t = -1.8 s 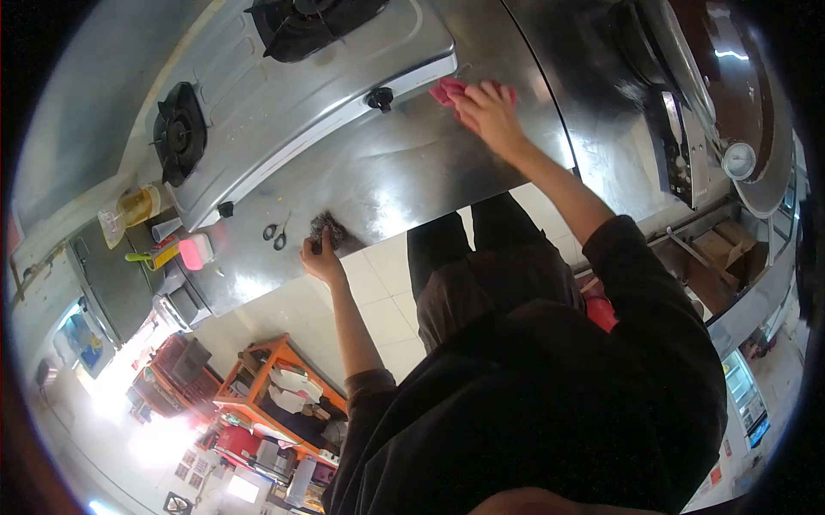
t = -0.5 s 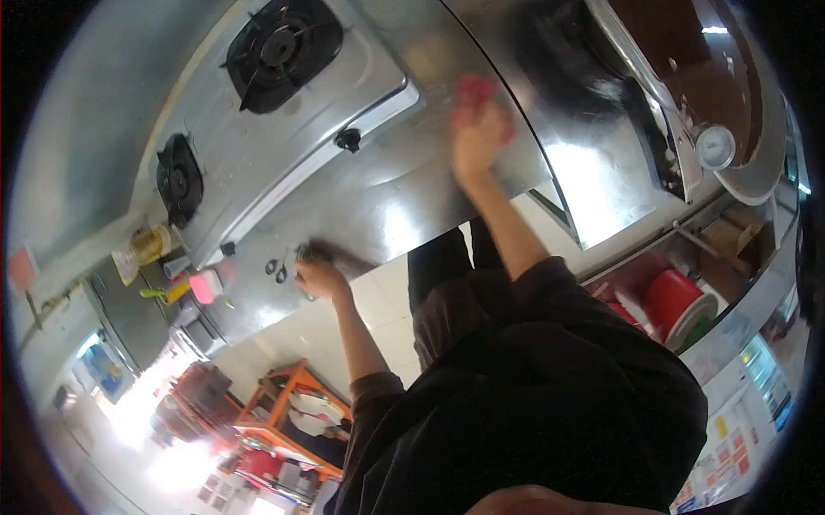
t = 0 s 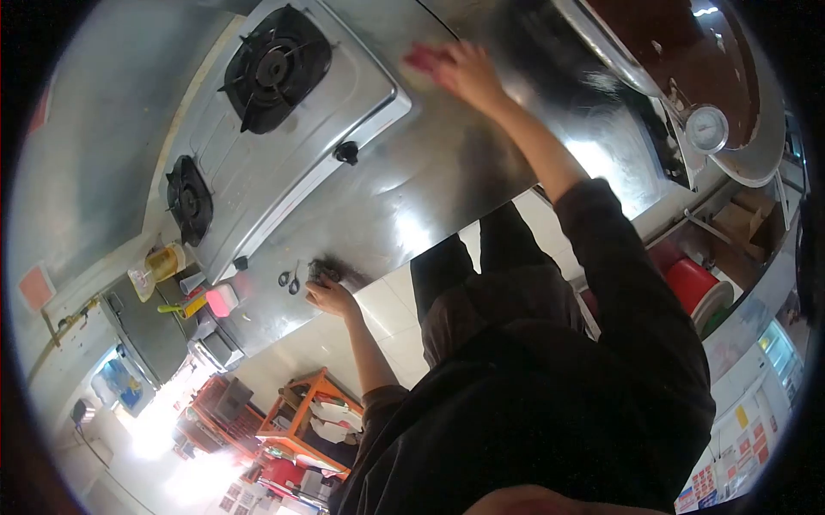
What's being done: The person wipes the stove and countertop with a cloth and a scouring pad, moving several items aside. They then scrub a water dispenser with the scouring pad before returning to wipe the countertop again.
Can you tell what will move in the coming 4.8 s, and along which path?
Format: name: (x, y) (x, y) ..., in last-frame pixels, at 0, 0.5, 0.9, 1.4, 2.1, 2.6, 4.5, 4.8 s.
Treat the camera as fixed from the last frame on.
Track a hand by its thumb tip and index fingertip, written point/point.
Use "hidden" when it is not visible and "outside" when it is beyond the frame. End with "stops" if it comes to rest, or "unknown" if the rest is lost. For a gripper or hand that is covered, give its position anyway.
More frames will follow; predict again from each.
pink-red cloth: (431, 59) (493, 183) (343, 272) (443, 233) (596, 302) (577, 281) (359, 249) (274, 313)
steel wool scouring pad: (324, 273) (306, 290) (289, 298) (293, 314) (521, 199) (520, 197) (260, 298) (256, 299)
black-handled scissors: (290, 279) (290, 279) (290, 279) (290, 279) (290, 279) (290, 279) hidden (254, 314)
left hand: (322, 276)/(316, 283) (310, 303)/(300, 295) (296, 308)/(287, 303) (294, 316)/(289, 308) (515, 216)/(530, 209) (512, 212)/(527, 200) (268, 308)/(262, 299) (255, 328)/(251, 324)
right hand: (434, 78)/(424, 64) (486, 202)/(482, 183) (357, 284)/(341, 276) (433, 242)/(446, 226) (600, 301)/(606, 291) (579, 279)/(581, 263) (361, 256)/(359, 234) (285, 318)/(273, 312)

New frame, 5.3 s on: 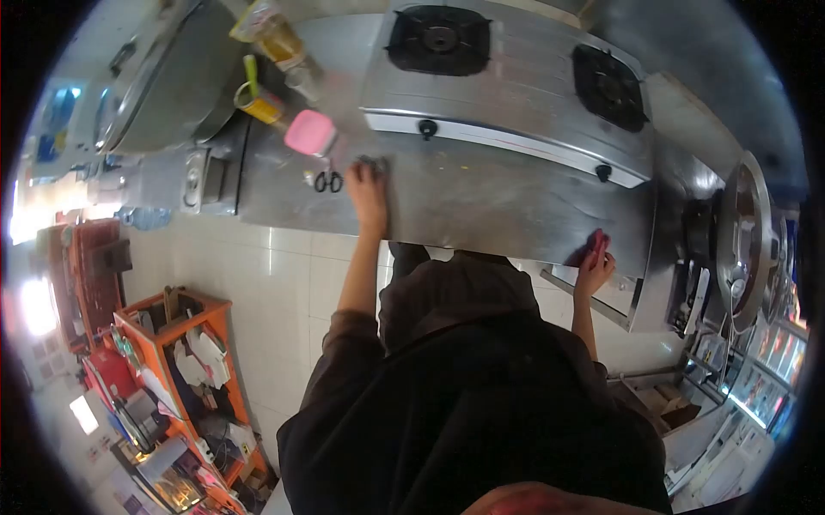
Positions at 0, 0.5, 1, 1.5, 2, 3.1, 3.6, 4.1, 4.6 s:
pink-red cloth: (599, 246) (614, 247) (611, 245) (611, 244) (612, 244) (612, 250) (613, 245) (456, 196) (556, 196)
steel wool scouring pad: (369, 167) (428, 157) (440, 151) (445, 150) (413, 148) hidden (539, 165) (346, 292) (373, 267)
left hand: (384, 178)/(373, 167) (444, 167)/(443, 163) (441, 157)/(437, 152) (446, 161)/(447, 156) (431, 155)/(429, 149) (482, 162)/(479, 161) (545, 170)/(542, 164) (346, 286)/(343, 294) (379, 271)/(374, 270)
right hand: (590, 249)/(599, 238) (610, 254)/(618, 244) (608, 254)/(615, 243) (607, 254)/(614, 243) (607, 254)/(614, 243) (604, 245)/(611, 244) (609, 250)/(617, 237) (443, 206)/(443, 202) (555, 211)/(554, 200)

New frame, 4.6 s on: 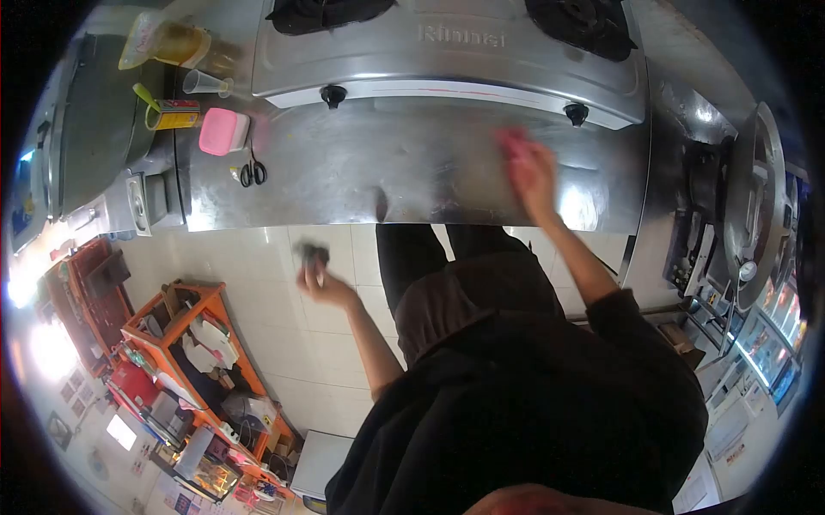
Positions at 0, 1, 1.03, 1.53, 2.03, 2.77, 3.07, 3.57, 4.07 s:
pink-red cloth: (516, 148) (628, 187) stops
steel wool scouring pad: (312, 257) (488, 189) (483, 187) (495, 184) (430, 180) (526, 211) (437, 197) (474, 194) (510, 212)
left hand: (319, 260)/(314, 260) (484, 192)/(485, 183) (481, 184)/(480, 174) (497, 196)/(495, 191) (448, 203)/(444, 198) (531, 232)/(535, 223) (447, 212)/(446, 210) (485, 216)/(485, 209) (517, 233)/(520, 222)
right hand: (515, 167)/(513, 152) (622, 195)/(629, 183) stops

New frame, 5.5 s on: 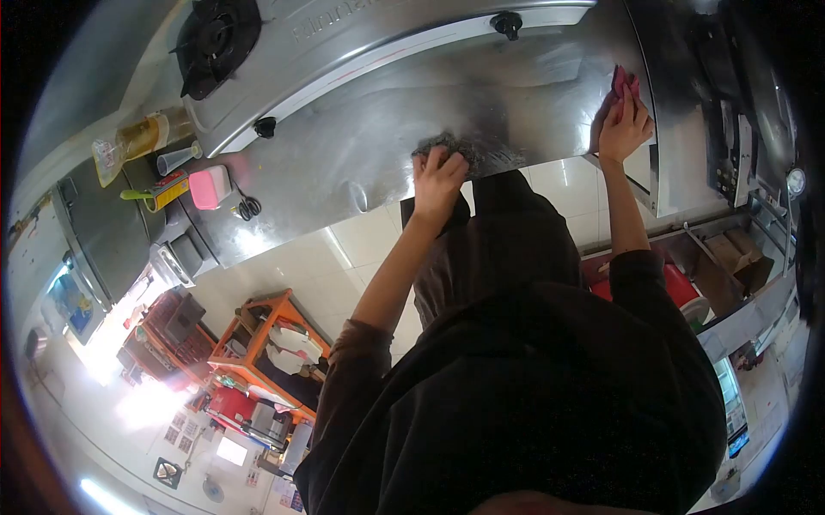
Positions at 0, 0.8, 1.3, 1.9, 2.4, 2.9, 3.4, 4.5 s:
pink-red cloth: (624, 88) (390, 169) (551, 104) (542, 101) (300, 122) (270, 219) (336, 205) (547, 222)
steel wool scouring pad: (442, 153) (297, 209) (263, 239) (261, 241) (258, 241) (259, 242) (258, 243) (383, 189)
left hand: (462, 175)/(464, 167) (298, 214)/(289, 214) (264, 240)/(261, 245) (262, 243)/(259, 247) (262, 243)/(259, 245) (262, 243)/(259, 245) (260, 243)/(257, 247) (391, 199)/(385, 189)
right hand: (618, 102)/(624, 87) (391, 184)/(383, 170) (548, 113)/(562, 97) (518, 102)/(532, 93) (303, 127)/(302, 119) (283, 227)/(269, 222) (339, 218)/(338, 203) (544, 220)/(546, 208)

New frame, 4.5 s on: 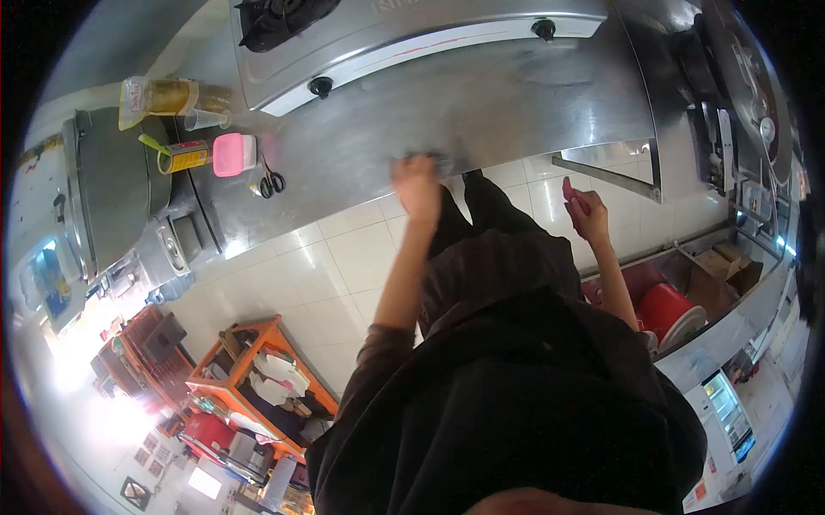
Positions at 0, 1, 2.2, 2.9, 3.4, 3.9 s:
pink-red cloth: (575, 202) (564, 186) (566, 206) (617, 158) (363, 156) (520, 138)
steel wool scouring pad: (427, 165) (304, 139) (306, 142) (323, 169) (236, 240) (225, 234)
left hand: (433, 176)/(429, 163) (322, 143)/(314, 137) (329, 147)/(321, 144) (336, 176)/(331, 175) (240, 244)/(234, 244) (230, 234)/(226, 237)
right hand: (573, 199)/(573, 190) (566, 187)/(564, 174) (569, 208)/(569, 197) (619, 153)/(624, 143) (363, 171)/(370, 158) (513, 145)/(525, 134)

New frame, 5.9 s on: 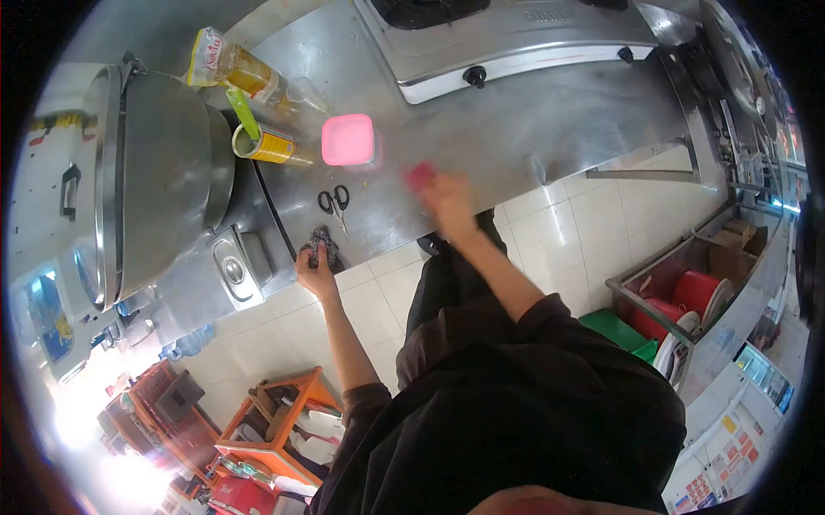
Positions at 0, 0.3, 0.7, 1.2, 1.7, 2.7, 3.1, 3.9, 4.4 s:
pink-red cloth: (421, 179) (524, 132) (423, 158) (527, 113) (516, 102) (407, 194) stops
steel wool scouring pad: (320, 246) (320, 248) (328, 253) (322, 256) (314, 267) (224, 394) (223, 407) (208, 372) (224, 393)
small container with pink lid: (348, 140) (348, 140) (348, 140) (348, 140) (348, 140) (272, 226) (204, 303) (188, 328) (188, 328)
yellow can with green brush: (263, 144) (263, 144) (263, 144) (263, 144) (263, 144) (263, 144) (263, 144) (266, 148) (187, 324)
left hand: (323, 244)/(316, 253) (323, 245)/(315, 253) (330, 249)/(323, 257) (326, 250)/(318, 259) (309, 260)/(317, 263) (220, 398)/(217, 388) (219, 415)/(216, 404) (199, 382)/(200, 364) (217, 403)/(215, 388)
right hand: (429, 198)/(427, 189) (528, 134)/(529, 131) (427, 173)/(424, 161) (530, 121)/(522, 104) (504, 89)/(505, 81) (278, 239)/(242, 194) (215, 315)/(190, 301) (239, 174)/(253, 131) (188, 356)/(162, 330)

